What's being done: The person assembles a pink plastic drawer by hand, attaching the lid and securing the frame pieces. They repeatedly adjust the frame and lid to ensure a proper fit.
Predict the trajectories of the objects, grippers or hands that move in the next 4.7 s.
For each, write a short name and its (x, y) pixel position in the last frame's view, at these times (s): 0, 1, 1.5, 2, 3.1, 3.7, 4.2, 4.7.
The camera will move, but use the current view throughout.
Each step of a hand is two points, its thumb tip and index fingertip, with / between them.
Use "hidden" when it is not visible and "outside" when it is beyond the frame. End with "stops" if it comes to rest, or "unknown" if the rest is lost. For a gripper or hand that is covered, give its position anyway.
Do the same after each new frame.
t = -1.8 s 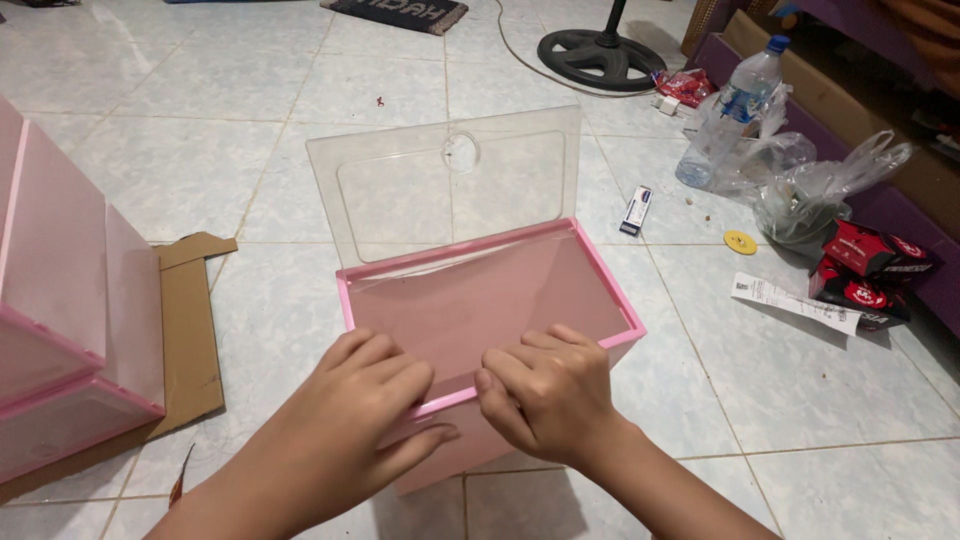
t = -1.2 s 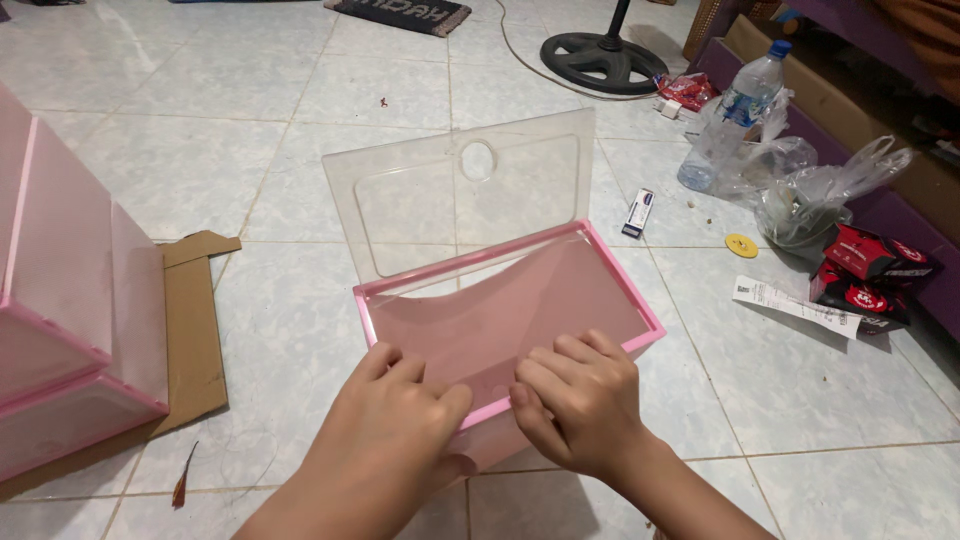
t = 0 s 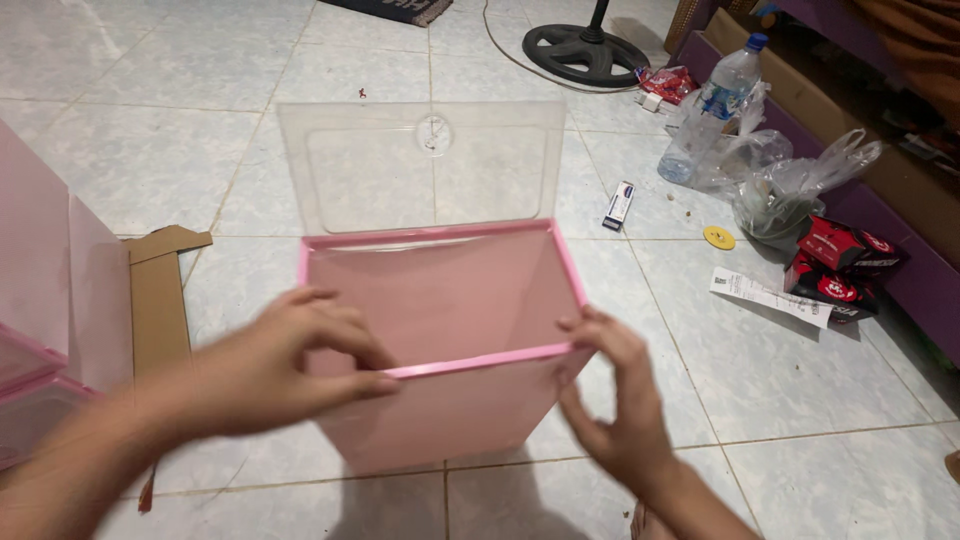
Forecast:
pink plastic drawer box with clear lid: (438, 312) (412, 304) (416, 292) (415, 292) (420, 298) (416, 294) (440, 292) (450, 284)
left hand: (397, 385)/(398, 377) (553, 371)/(516, 370) (579, 363)/(525, 362) (560, 357)/(552, 347) (513, 379)/(508, 365) (413, 356)/(401, 362) (353, 423)/(352, 322) (431, 384)/(416, 360)
right hand: (557, 375)/(576, 326) (533, 397)/(568, 302) (550, 379)/(549, 364) (545, 380)/(548, 376) (564, 324)/(565, 358) (541, 303)/(543, 286) (483, 340)/(489, 338) (482, 364)/(479, 362)

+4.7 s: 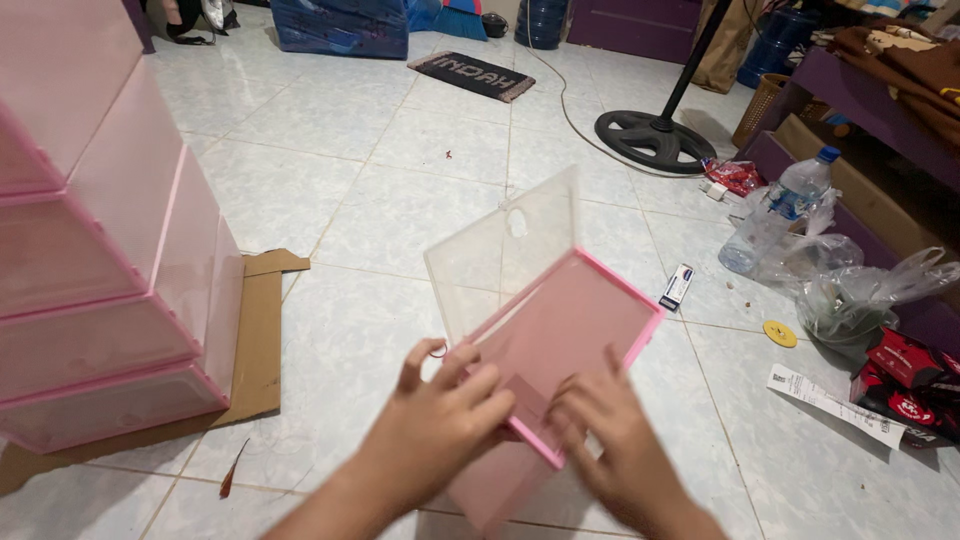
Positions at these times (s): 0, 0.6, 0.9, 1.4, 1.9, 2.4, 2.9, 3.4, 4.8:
left hand: (511, 432)/(502, 409) (447, 423)/(443, 384) (449, 414)/(454, 395) (451, 418)/(460, 394) (449, 420)/(454, 401) (453, 423)/(456, 408) (452, 425)/(454, 413) (458, 423)/(445, 380) (485, 420)/(482, 329)
right hand: (557, 423)/(553, 421) (544, 435)/(513, 384) (492, 428)/(496, 400) (487, 404)/(505, 409) (496, 421)/(509, 418) (507, 420)/(503, 402) (499, 417)/(505, 387) (502, 423)/(506, 404) (524, 440)/(581, 422)

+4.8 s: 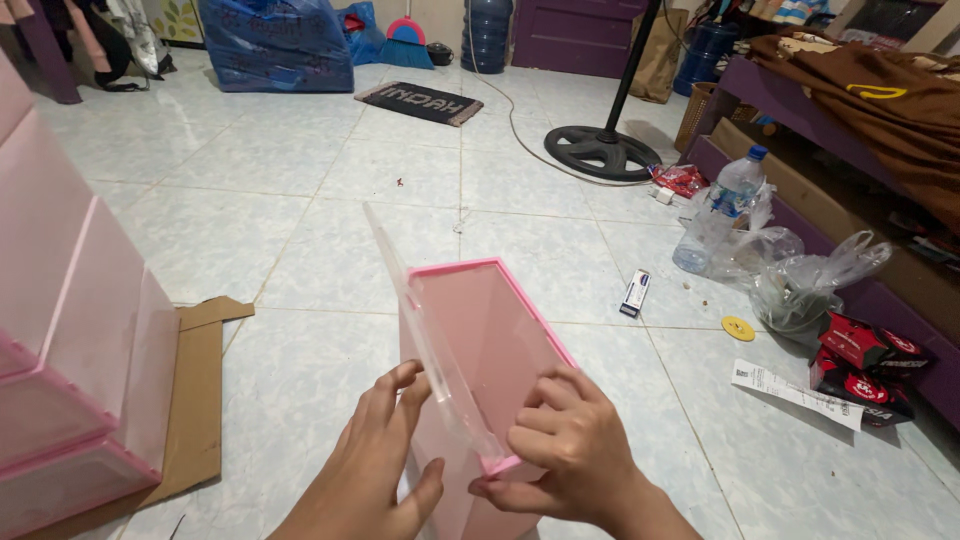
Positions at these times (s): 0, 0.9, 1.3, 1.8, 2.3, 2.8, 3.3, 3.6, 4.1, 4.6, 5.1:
pink plastic drawer box with clear lid: (473, 382) (483, 382) (490, 375) (488, 369) (492, 365) (477, 364) (478, 367) (481, 365) (479, 350) (531, 345) (541, 335)
left hand: (439, 466)/(428, 368) (426, 487)/(430, 393) (482, 481)/(470, 426) (467, 478)/(483, 454) (432, 402)/(398, 372) (378, 334)/(376, 312) (390, 338)/(369, 306) (384, 336)/(377, 327) (375, 330)/(395, 277) (442, 312)/(419, 259) (505, 393)/(495, 348)
right hand: (479, 485)/(537, 457) (473, 489)/(501, 481) (474, 460)/(502, 433) (558, 439)/(545, 430) (455, 467)/(444, 433) (535, 328)/(577, 263) (558, 316)/(555, 307) (562, 327)/(554, 310) (579, 300)/(596, 257) (486, 399)/(497, 391) (541, 379)/(544, 371)

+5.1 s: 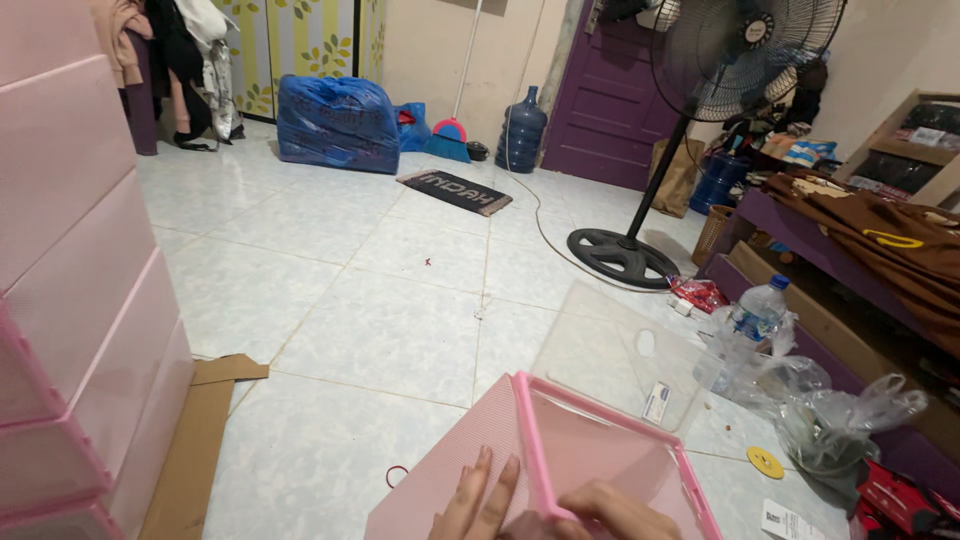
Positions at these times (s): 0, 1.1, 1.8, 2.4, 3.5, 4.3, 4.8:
pink plastic drawer box with clear lid: (562, 457) (554, 468) (572, 478) (577, 485) (572, 524) (580, 511) (571, 517)
left hand: (517, 519)/(511, 465) (496, 516)/(490, 448) (495, 506)/(488, 458) (463, 533)/(468, 506) outside outside outside
right hand: (562, 514)/(565, 504) (530, 504)/(533, 479) (508, 501)/(515, 486) (504, 537)/(493, 518) outside outside outside

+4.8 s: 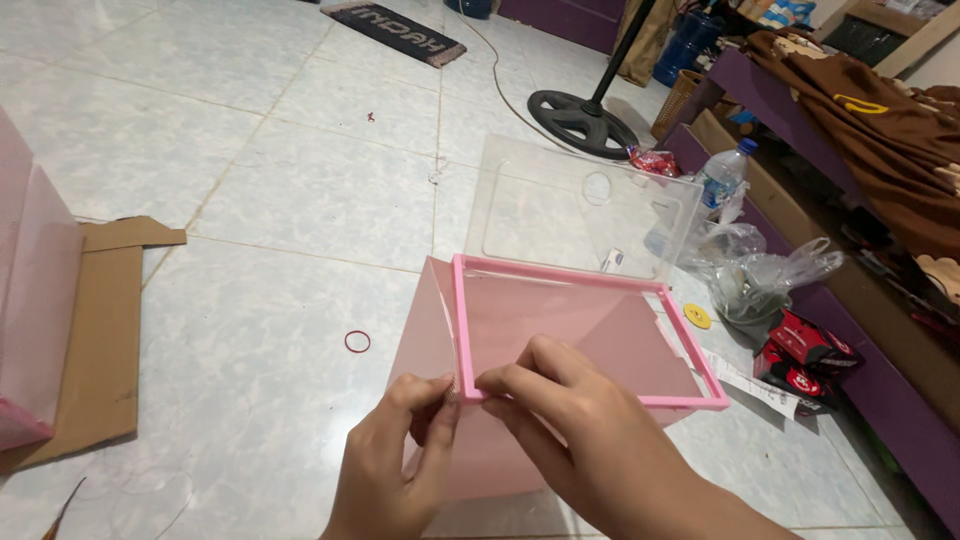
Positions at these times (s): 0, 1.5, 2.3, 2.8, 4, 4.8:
pink plastic drawer box with clear lid: (547, 342) (549, 336) (554, 341) (550, 337) (523, 331) (558, 188)
left hand: (451, 410)/(445, 387) (444, 427)/(422, 370) (434, 393)/(450, 378) (503, 424)/(496, 392) (444, 420)/(441, 367) (488, 221)/(501, 197)
right hand: (498, 410)/(489, 387) (488, 429)/(474, 403) (524, 432)/(520, 412) (531, 444)/(530, 415) (554, 429)/(567, 399) (684, 250)/(660, 217)

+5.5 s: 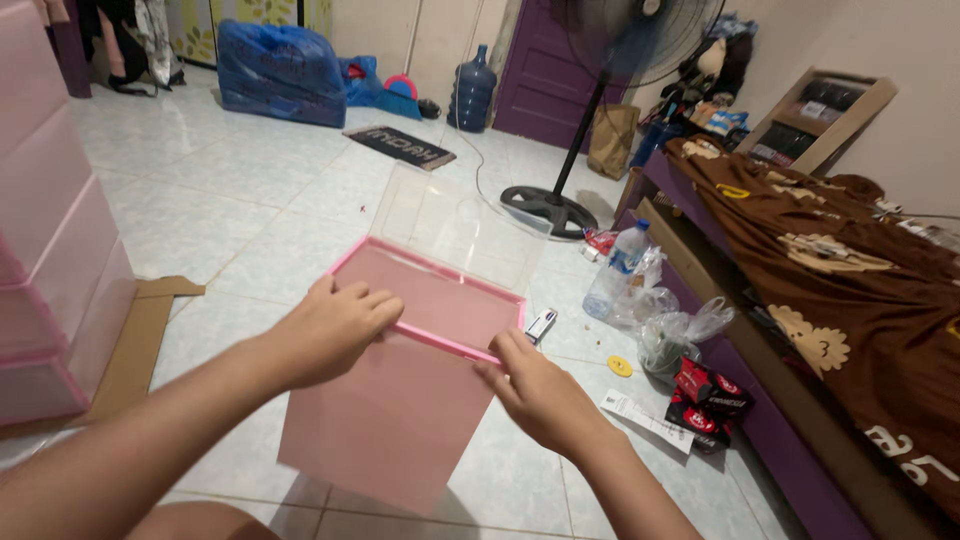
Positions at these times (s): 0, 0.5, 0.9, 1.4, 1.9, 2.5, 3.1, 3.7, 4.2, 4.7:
pink plastic drawer box with clear lid: (413, 348) (483, 193) (497, 149) (453, 205) (479, 214) (514, 181) (492, 209) (492, 209) (494, 229) (476, 255)
left hand: (371, 333)/(382, 325) (411, 197)/(436, 179) (417, 161)/(440, 143) (385, 203)/(373, 179) (377, 226)/(354, 172) (525, 170)/(500, 150) (501, 180)/(489, 140) (495, 172)/(481, 139) (542, 184)/(522, 171) (544, 199)/(524, 181)
right hand: (478, 374)/(496, 361) (566, 280)/(574, 270) (563, 267)/(585, 233) (567, 233)/(573, 195) (632, 127)/(660, 160) (578, 39)/(624, 95) (519, 65)/(537, 92) (541, 60)/(548, 94) (580, 121)/(579, 132) (576, 151)/(560, 167)

